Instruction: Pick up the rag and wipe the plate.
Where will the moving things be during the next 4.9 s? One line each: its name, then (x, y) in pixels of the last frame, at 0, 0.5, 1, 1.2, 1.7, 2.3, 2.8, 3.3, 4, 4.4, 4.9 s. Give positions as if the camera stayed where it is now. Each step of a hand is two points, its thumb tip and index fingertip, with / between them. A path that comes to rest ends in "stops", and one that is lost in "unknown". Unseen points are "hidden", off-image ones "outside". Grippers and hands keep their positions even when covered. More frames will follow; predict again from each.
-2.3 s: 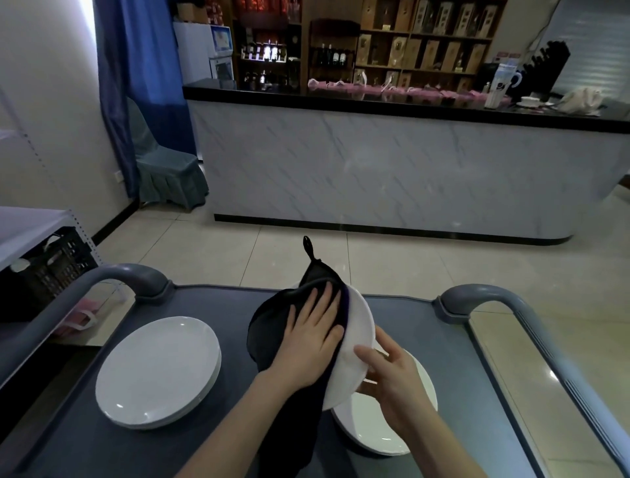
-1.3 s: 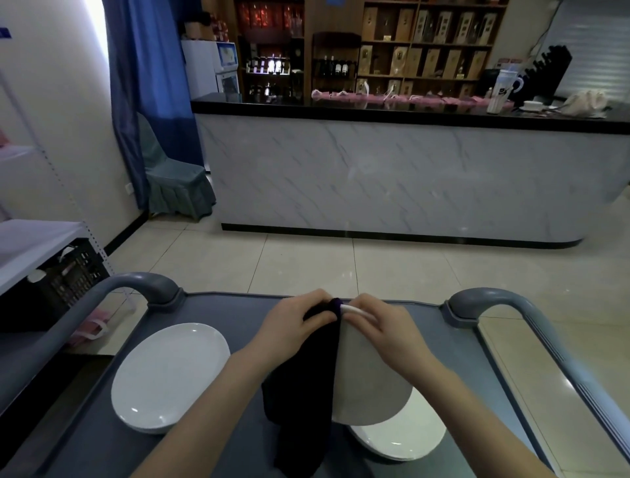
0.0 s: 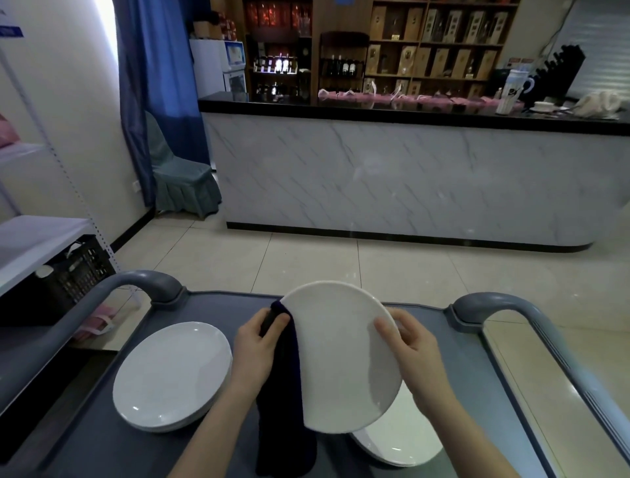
dark purple rag: (283, 389) (276, 388) (287, 390) (290, 388) (274, 397) (263, 397) (265, 387) (261, 405) (261, 394) stops
white round plate: (337, 357) (338, 362) (342, 375) (343, 367) (334, 361) (326, 360) (329, 358) (332, 395) (324, 357) (329, 372) (324, 351)
left hand: (284, 313)/(289, 322) (295, 309)/(298, 317) (310, 309)/(301, 318) (305, 307)/(304, 315) (292, 310)/(296, 312) (281, 312)/(287, 295) (287, 304)/(291, 295) (309, 330)/(317, 323) (279, 312)/(279, 304) (290, 312)/(290, 309) (272, 315)/(276, 310)
right hand: (374, 320)/(370, 315) (373, 307)/(365, 316) (360, 313)/(362, 332) (362, 302)/(363, 326) (360, 308)/(361, 309) (369, 316)/(367, 339) (370, 309)/(368, 335) (341, 329)/(339, 328) (365, 319)/(359, 333) (356, 313)/(360, 341) (351, 302)/(351, 300)

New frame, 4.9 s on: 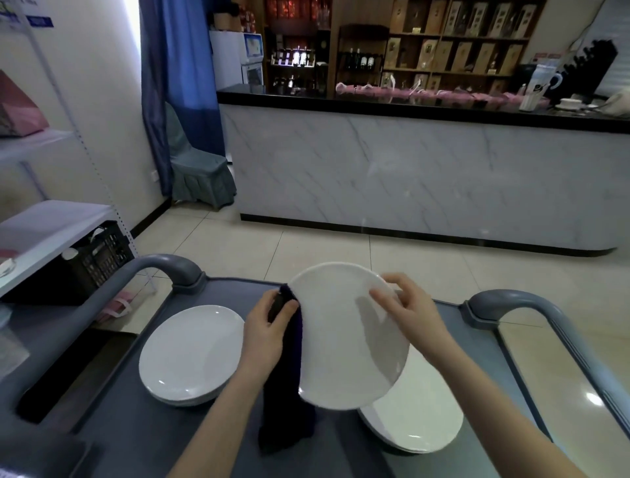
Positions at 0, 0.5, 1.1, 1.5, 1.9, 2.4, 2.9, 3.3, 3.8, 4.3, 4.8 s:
dark purple rag: (285, 376) (298, 385) (282, 375) (302, 394) (280, 383) (306, 392) (321, 387) (311, 390) (305, 389) (302, 371) (329, 334)
white round plate: (344, 336) (340, 316) (345, 352) (328, 322) (346, 362) (338, 315) (340, 308) (324, 304) (331, 313) (345, 310) (359, 333)
left hand: (294, 300)/(297, 295) (288, 306)/(285, 297) (303, 300)/(301, 298) (280, 317)/(276, 317) (303, 311)/(304, 306) (290, 311)/(285, 308) (295, 317)/(292, 317) (280, 315)/(276, 314) (279, 306)/(283, 309) (271, 300)/(266, 298) (352, 304)/(360, 271)
right hand: (371, 290)/(371, 288) (387, 290)/(385, 319) (366, 294)/(374, 319) (376, 302)/(368, 307) (359, 302)/(354, 315) (386, 296)/(376, 305) (392, 302)/(377, 310) (369, 323)/(377, 294) (362, 358)/(334, 340) (361, 331)/(355, 329) (371, 326)/(359, 327)

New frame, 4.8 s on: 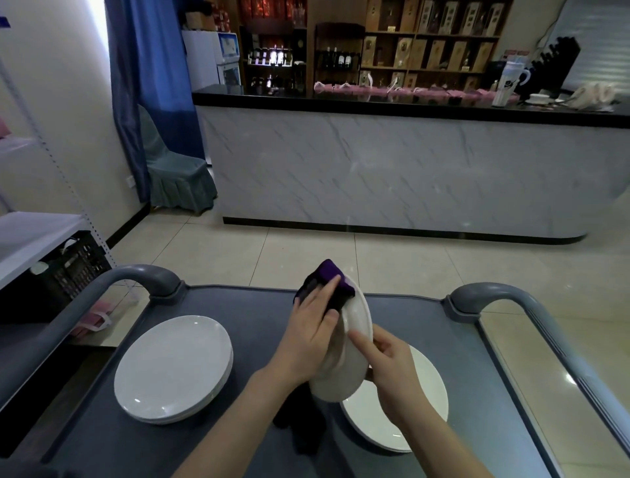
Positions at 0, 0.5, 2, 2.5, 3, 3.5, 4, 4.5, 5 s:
dark purple rag: (310, 340) (308, 327) (308, 338) (321, 354) (312, 363) (326, 372) (346, 397) (344, 415) (327, 444)
white round plate: (340, 337) (344, 319) (346, 322) (359, 318) (358, 321) (356, 334) (363, 312) (342, 316) (316, 333)
left hand: (332, 308)/(338, 274) (354, 350)/(362, 311) (366, 320)/(372, 286) (345, 338)/(347, 300) (363, 348)/(373, 305) (374, 311)/(392, 288) (342, 340)/(337, 304) (336, 366)/(333, 324) (262, 384)/(264, 363)
right hand: (351, 329)/(340, 331) (371, 315)/(356, 314) (379, 317)/(360, 312) (396, 314)/(378, 311) (397, 316)/(378, 311) (383, 332)/(365, 333) (398, 312)/(382, 307) (374, 315)/(361, 310) (333, 336)/(324, 335)

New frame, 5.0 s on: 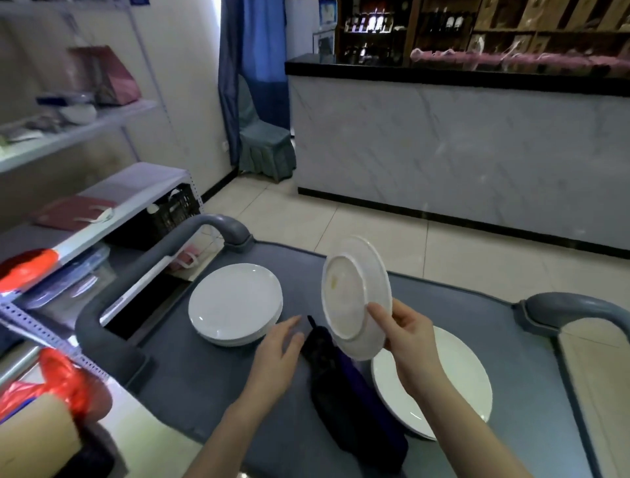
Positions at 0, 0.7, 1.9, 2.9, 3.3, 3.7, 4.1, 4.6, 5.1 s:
dark purple rag: (352, 402) (352, 402) (352, 402) (352, 402) (352, 402) (352, 402) (352, 402) (348, 408) (340, 395)
white round plate: (355, 298) (265, 299) (232, 297) stops
white round plate: (432, 382) (432, 382) (432, 382) (432, 382) (426, 380) (428, 380) (412, 353) (401, 351) (387, 347)
left hand: (300, 334)/(305, 317) (231, 301)/(225, 287) (195, 296)/(197, 283) (369, 325)/(371, 318) (386, 358)/(388, 338) (382, 359)/(383, 342) (365, 335)/(365, 318) (320, 348)/(317, 324) (314, 321)/(316, 317)
right hand: (371, 305)/(363, 302) (262, 347)/(258, 318) (273, 304)/(276, 290) (425, 351)/(432, 337) (468, 392)/(481, 367) (471, 393)/(479, 368) (454, 362)/(451, 339) (443, 354)/(440, 334) (429, 347)/(429, 326)

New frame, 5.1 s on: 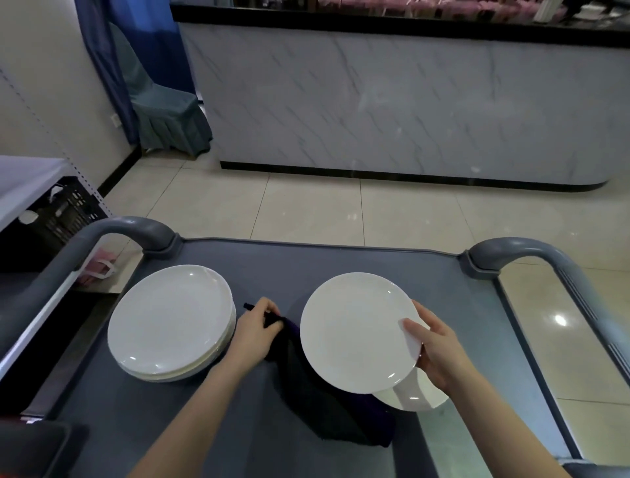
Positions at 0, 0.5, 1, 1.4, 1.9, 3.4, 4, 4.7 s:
dark purple rag: (320, 392) (284, 350) (321, 359) (333, 332) (317, 311) (320, 311) (303, 328) (323, 349)
white round plate: (360, 332) (348, 310) (350, 300) (361, 298) (373, 302) (362, 316) (378, 310) (386, 292)
left hand: (277, 323)/(278, 318) (271, 266)/(257, 248) (377, 328)/(363, 276) (362, 346)/(382, 314) (353, 283)/(359, 250) (374, 283)/(386, 252) (279, 256)/(270, 264) (373, 264)/(366, 270)
right hand: (401, 322)/(399, 301) (391, 302)/(388, 279) (394, 299)/(392, 275) (401, 297)/(400, 279) (414, 304)/(415, 276) (406, 312)/(401, 289) (416, 306)/(421, 281) (427, 293)/(430, 265)

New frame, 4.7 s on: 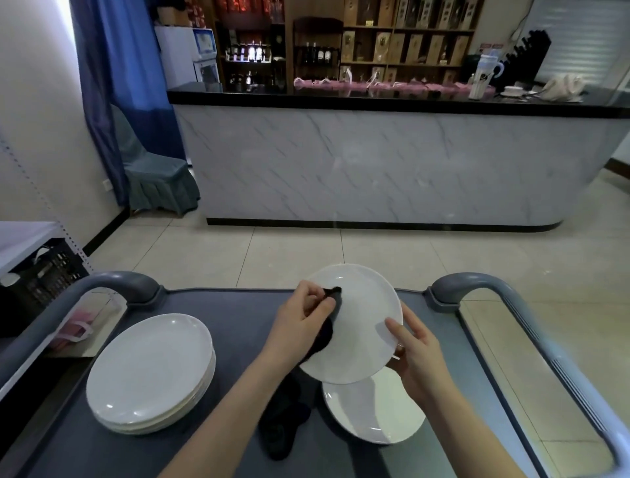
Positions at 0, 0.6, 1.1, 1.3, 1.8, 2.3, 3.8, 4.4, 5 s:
dark purple rag: (293, 379) (307, 333) (302, 351) (302, 340) (283, 385) (279, 393) (272, 389) (274, 389) (270, 394)
white round plate: (348, 323) (342, 330) (348, 322) (332, 330) (354, 352) (341, 310) (330, 318) (327, 314) (328, 324)
left hand: (332, 298)/(326, 303) (357, 343)/(379, 311) (331, 356)/(342, 321) (354, 353)/(365, 315) (321, 309)/(323, 302) (290, 296)/(293, 305) (279, 291)/(281, 298) (276, 295)/(281, 299) (277, 295)/(277, 309)
right hand: (383, 321)/(384, 298) (378, 329)/(373, 310) (382, 323)/(386, 297) (364, 330)/(362, 306) (364, 313)/(350, 293) (383, 271)/(375, 275) (368, 280)/(367, 301) (371, 283)/(365, 303) (367, 278)/(369, 305)

